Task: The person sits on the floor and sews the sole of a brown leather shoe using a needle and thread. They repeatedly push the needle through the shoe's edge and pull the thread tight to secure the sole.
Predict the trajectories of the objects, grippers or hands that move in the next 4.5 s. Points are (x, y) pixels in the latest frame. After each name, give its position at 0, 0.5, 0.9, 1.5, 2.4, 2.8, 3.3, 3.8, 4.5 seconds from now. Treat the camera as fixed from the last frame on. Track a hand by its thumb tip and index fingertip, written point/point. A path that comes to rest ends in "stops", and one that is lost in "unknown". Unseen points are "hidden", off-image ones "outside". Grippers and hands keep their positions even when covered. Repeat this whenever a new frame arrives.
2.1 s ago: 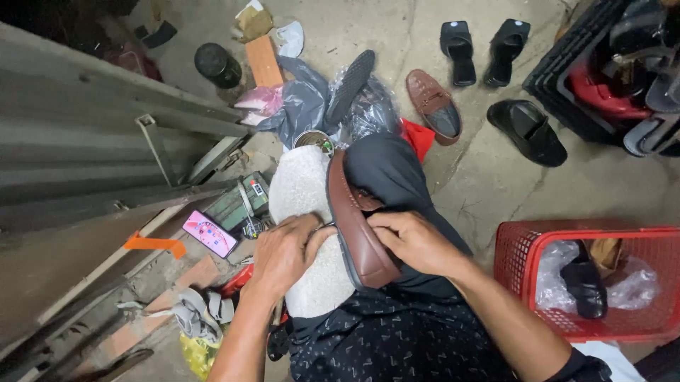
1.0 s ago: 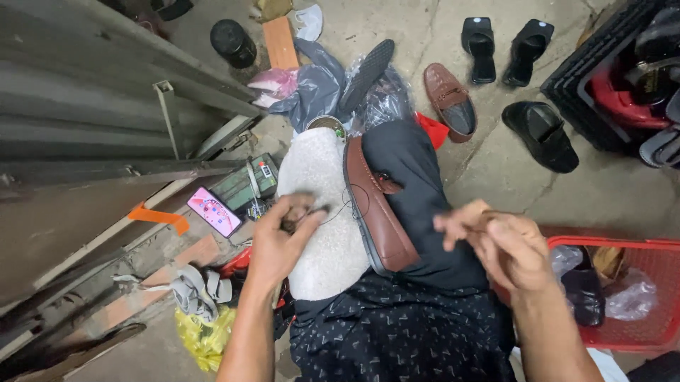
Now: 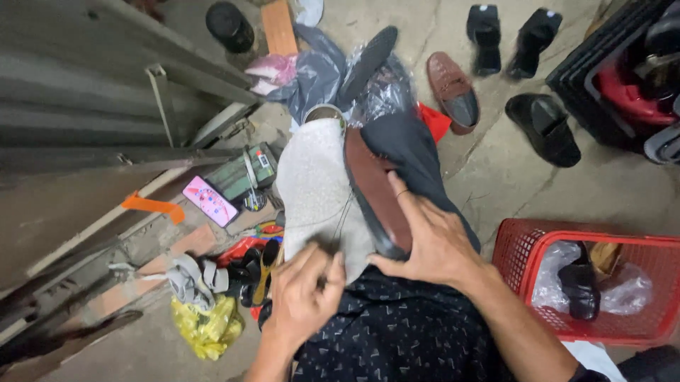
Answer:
brown leather loafer: (376, 195) (393, 192) stops
sewing awl needle: (327, 255) (354, 211) (356, 201) (184, 306) (325, 229) (355, 219) (351, 212) (359, 216) (359, 217)
black thread: (342, 218) (357, 196) (356, 186) (327, 203) (333, 196) (304, 205) (318, 193) (324, 208) (324, 208)
left hand: (338, 257)/(323, 284) (360, 204)/(352, 212) (357, 205)/(358, 198) (177, 291)/(190, 299) (343, 212)/(337, 181) (360, 212)/(372, 201) (365, 203)/(364, 211) (346, 248)/(351, 223) (349, 235)/(363, 220)
right hand: (371, 261)/(394, 171) (508, 200)/(509, 224) (484, 197)/(499, 188) (413, 203)/(394, 191) (498, 171)/(482, 179) (467, 169)/(463, 174) (462, 179)/(450, 180) (401, 214)/(399, 202) (396, 222)/(393, 208)

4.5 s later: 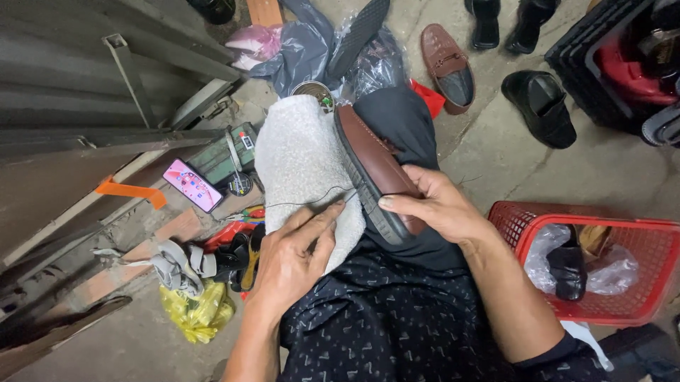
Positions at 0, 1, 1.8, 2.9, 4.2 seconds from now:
brown leather loafer: (376, 173) (365, 153) (332, 181) (356, 173) (358, 167)
sewing awl needle: (341, 204) (365, 186) (283, 202) (319, 175) (318, 173)
black thread: (303, 202) (303, 202) (306, 182) (328, 186) (329, 184)
left hand: (330, 223)/(345, 207) (354, 200)/(380, 184) (285, 184)/(293, 188) (316, 182)/(316, 189) (333, 179)/(308, 191)
right hand: (381, 207)/(378, 192) (377, 205)/(388, 193) (418, 161)/(420, 150) (385, 180)/(372, 172) (376, 171)/(357, 166)

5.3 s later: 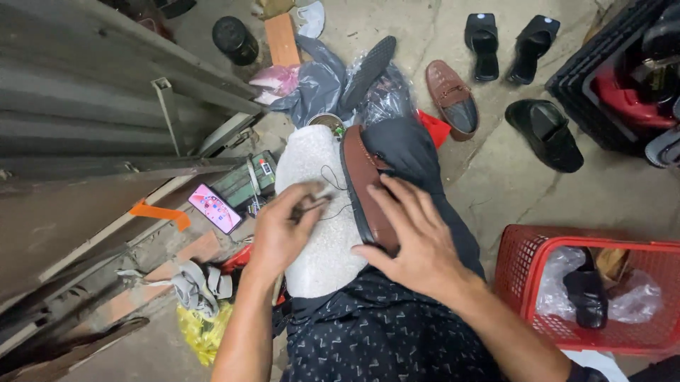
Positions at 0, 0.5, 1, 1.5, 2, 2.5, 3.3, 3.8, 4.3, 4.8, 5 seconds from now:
brown leather loafer: (367, 191) (368, 187) (378, 189) (377, 194) (386, 190) (386, 190) (377, 191) (376, 192) (386, 188) stops
sewing awl needle: (317, 201) (342, 225) (307, 226) (305, 227) (349, 215) (353, 201) (152, 323) (325, 214) (337, 210) (351, 218) (361, 219)
black thread: (335, 191) (336, 199) (338, 207) (339, 209) (351, 206) (353, 194) (328, 198) (334, 197) (345, 199) (301, 211) (306, 213)
left hand: (329, 210)/(330, 196) (354, 231)/(351, 236) (314, 232)/(301, 263) (319, 218)/(321, 212) (349, 221)/(338, 183) (352, 212)/(345, 161) (115, 305)/(102, 302) (335, 209)/(329, 193) (349, 208)/(350, 197) (353, 213)/(360, 201) (363, 207)/(370, 195)
right hand: (357, 246)/(371, 191) (358, 236)/(365, 187) (407, 207)/(409, 169) (413, 214)/(420, 230) (485, 193)/(503, 220) (469, 199)/(480, 186) (400, 206)/(382, 179) (391, 211)/(374, 198) (457, 198)/(459, 215) (498, 141)/(492, 169) (485, 149)/(481, 163)

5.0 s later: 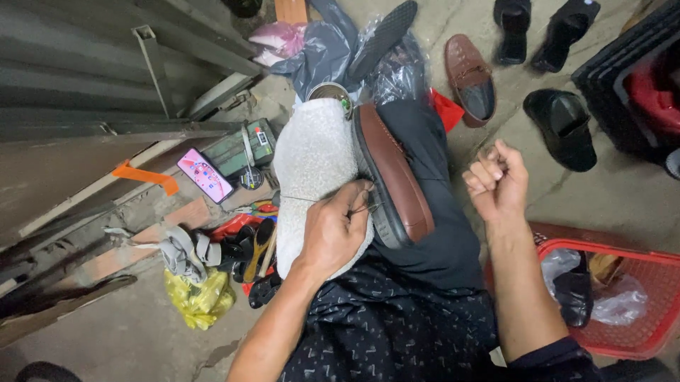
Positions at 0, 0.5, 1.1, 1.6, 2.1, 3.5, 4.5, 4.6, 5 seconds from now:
brown leather loafer: (391, 176) (391, 176) (385, 176) (384, 175) (380, 176) (296, 191) (359, 184) (364, 181) (359, 165)
sewing awl needle: (359, 210) (355, 207) (350, 210) (351, 209) (359, 214) (252, 214) (317, 176) (319, 175) (319, 163)
black thread: (300, 198) (296, 215) (304, 203) (304, 203) (304, 203) (245, 202) (324, 174) (324, 192) (319, 187)
left hand: (362, 197)/(371, 184) (366, 203)/(370, 187) (334, 240)/(341, 212) (329, 235)/(347, 207) (342, 228)/(368, 211) (248, 209)/(261, 200) (315, 184)/(316, 190) (308, 183)/(318, 180) (318, 169)/(320, 166)
right hand: (500, 142)/(494, 157) (487, 150)/(474, 168) (389, 222)/(393, 193) (389, 222)/(389, 198) (387, 226)/(391, 224) (414, 168)/(411, 146) (381, 185)/(369, 171) (372, 179)/(357, 168) (353, 172)/(342, 161)

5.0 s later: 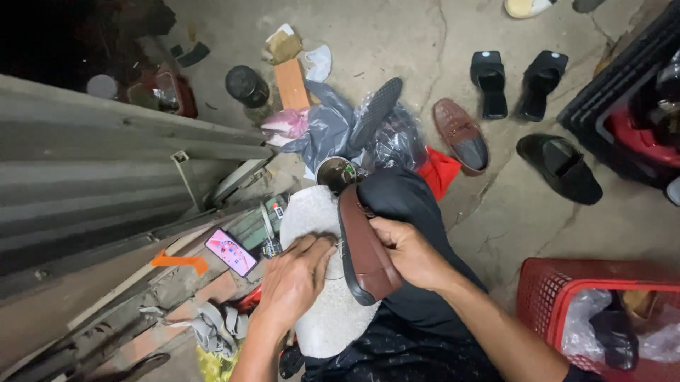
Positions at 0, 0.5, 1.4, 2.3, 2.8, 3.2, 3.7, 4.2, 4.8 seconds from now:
brown leather loafer: (367, 245) (366, 249) (367, 278) (367, 278) (367, 278) (367, 278) (367, 278) (375, 260) (385, 247)
sewing awl needle: (331, 244) (330, 249) (302, 270) (311, 317) (326, 288) (346, 306) (324, 280) (329, 276) (181, 363)
black thread: (334, 265) (334, 267) (336, 265) (332, 277) (344, 273) (307, 287) (342, 274) (336, 265) (331, 257)
left hand: (331, 250)/(333, 246) (337, 260)/(326, 256) (302, 264)/(313, 285) (323, 328)/(311, 358) (330, 291)/(327, 302) (351, 298)/(345, 317) (336, 270)/(335, 270) (341, 292)/(345, 296) (184, 344)/(187, 346)
right hand: (363, 246)/(352, 237) (382, 245)/(366, 227) (453, 246)/(446, 234) (420, 220)/(406, 230) (501, 208)/(523, 229) (569, 217)/(563, 230) (480, 227)/(499, 212) (402, 261)/(391, 253) (445, 227)/(421, 239)

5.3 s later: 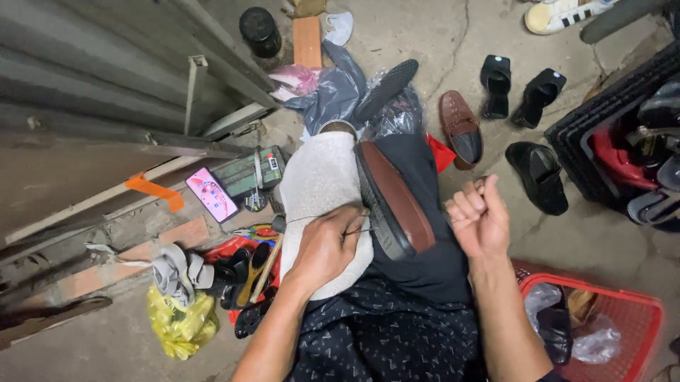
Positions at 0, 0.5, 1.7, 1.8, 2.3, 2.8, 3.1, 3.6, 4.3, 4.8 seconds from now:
brown leather loafer: (393, 199) (393, 199) (395, 197) (395, 198) (389, 197) (388, 196) (389, 195) (382, 197) (381, 192) (365, 209)
sewing awl needle: (356, 230) (369, 221) (369, 233) (369, 233) (363, 237) (365, 235) (365, 233) (366, 232) (377, 230) (331, 225)
black thread: (303, 219) (305, 218) (321, 221) (321, 221) (321, 221) (321, 221) (321, 221) (321, 221) (321, 221) (334, 228)
left hand: (360, 221)/(366, 219) (368, 222)/(381, 208) (359, 255)/(369, 230) (358, 255)/(369, 230) (346, 258)/(361, 236) (346, 260)/(362, 237) (348, 258)/(362, 234) (345, 256)/(364, 235) (369, 238)/(390, 223) (330, 230)/(332, 231)
right hand: (495, 178)/(483, 193) (495, 191)/(491, 207) (400, 250)/(411, 208) (399, 250)/(410, 209) (388, 256)/(409, 227) (386, 255)/(410, 232) (386, 254)/(412, 232) (379, 254)/(415, 250) (392, 245)/(403, 218) (440, 196)/(439, 198)

